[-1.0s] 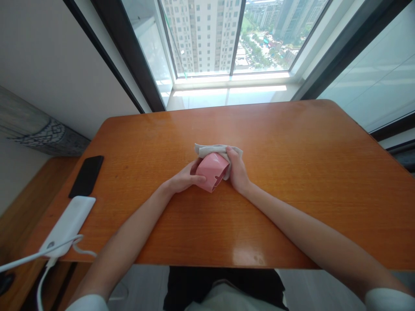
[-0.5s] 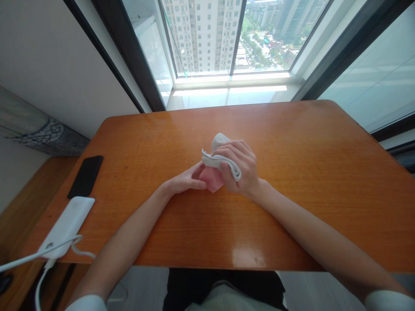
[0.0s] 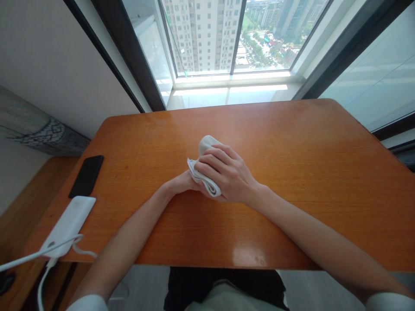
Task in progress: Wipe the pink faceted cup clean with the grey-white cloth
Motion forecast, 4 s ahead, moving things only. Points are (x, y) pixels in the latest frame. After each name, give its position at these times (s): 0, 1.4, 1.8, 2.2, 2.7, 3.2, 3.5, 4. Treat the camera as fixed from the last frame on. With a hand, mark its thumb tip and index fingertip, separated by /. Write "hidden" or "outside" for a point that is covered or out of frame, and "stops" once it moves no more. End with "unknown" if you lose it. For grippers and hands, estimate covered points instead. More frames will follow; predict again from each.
pink faceted cup: hidden (207, 168) (204, 180) (205, 177) (207, 172) (208, 170) (213, 176) hidden
grey-white cloth: (205, 168) hidden (204, 158) (202, 169) (214, 152) (221, 154) (225, 155) (214, 166)
left hand: (207, 170)/(211, 167) (200, 169)/(212, 166) (206, 177)/(214, 168) (198, 176)/(204, 169) (204, 176)/(214, 162) (201, 175)/(215, 166) (206, 190)/(218, 159) unknown

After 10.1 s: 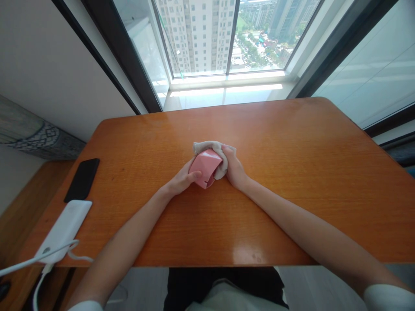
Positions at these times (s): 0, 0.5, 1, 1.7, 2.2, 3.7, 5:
pink faceted cup: (206, 168) (202, 167) (204, 170) (196, 185) (200, 179) hidden (204, 169)
grey-white cloth: (217, 152) (221, 154) (220, 157) (210, 163) (206, 162) (208, 161) (217, 152)
left hand: (201, 172)/(209, 158) (192, 166)/(208, 162) (194, 170)/(212, 162) (205, 174)/(209, 163) (203, 174)/(212, 168) unknown
right hand: (224, 143)/(208, 153) (207, 167)/(201, 149) (209, 161)/(204, 153) (200, 170)/(188, 166) (203, 171)/(189, 163) (198, 182)/(187, 163) (216, 149)/(200, 156)

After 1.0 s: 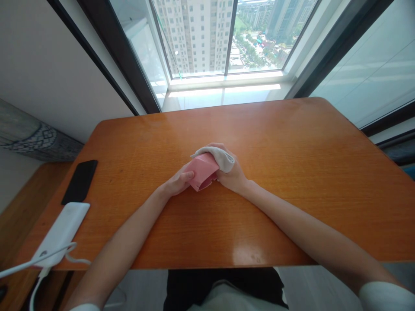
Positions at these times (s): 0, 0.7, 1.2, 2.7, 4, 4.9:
pink faceted cup: (203, 171) (195, 186) (198, 180) hidden (203, 170) (198, 177)
grey-white cloth: (219, 157) (208, 163) (204, 163) (206, 162) (215, 152) (203, 159)
left hand: (192, 171)/(211, 163) (204, 174)/(207, 163) (202, 175)/(211, 169) unknown
right hand: (208, 162)/(202, 153) (199, 171)/(187, 166) (202, 172)/(188, 163) (196, 183)/(185, 164) (214, 150)/(198, 156) (200, 166)/(188, 160)

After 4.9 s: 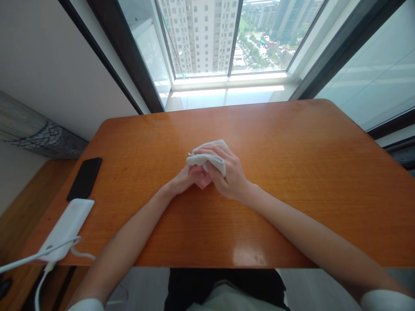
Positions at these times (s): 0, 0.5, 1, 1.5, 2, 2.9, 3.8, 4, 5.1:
pink faceted cup: (202, 176) (207, 169) (214, 171) (208, 189) (210, 172) hidden (208, 171) (206, 176) (208, 170)
grey-white cloth: (207, 158) (219, 153) (230, 151) (217, 165) (227, 144) (207, 169) (220, 153) (217, 158) (220, 153)
left hand: (204, 174)/(210, 163) (202, 173)/(205, 148) (202, 181)/(214, 154) (211, 193)/(209, 181) (206, 183)/(216, 161) unknown
right hand: (205, 165)/(192, 159) (224, 145)/(215, 157) (232, 151)/(215, 155) (205, 182)/(200, 174) (240, 127)/(229, 142) (194, 200)/(183, 178) (225, 147)/(207, 156) (217, 160)/(200, 158) (224, 145)/(211, 156)

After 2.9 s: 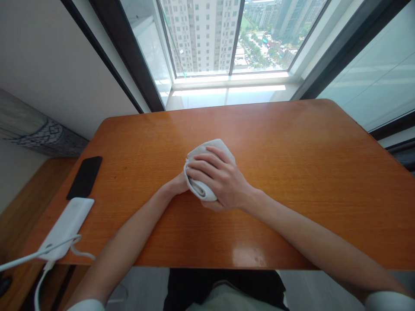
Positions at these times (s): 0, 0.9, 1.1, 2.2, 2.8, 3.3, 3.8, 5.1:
grey-white cloth: (207, 168) (220, 153) (217, 157) (220, 152) (208, 170) (221, 152) (210, 164) (213, 159)
right hand: (194, 200)/(183, 178) (225, 146)/(208, 156) (218, 160)/(200, 158) (225, 145)/(212, 156) (190, 206)/(178, 180) (227, 145)/(216, 157) (205, 179)/(191, 163) (218, 158)/(205, 158)

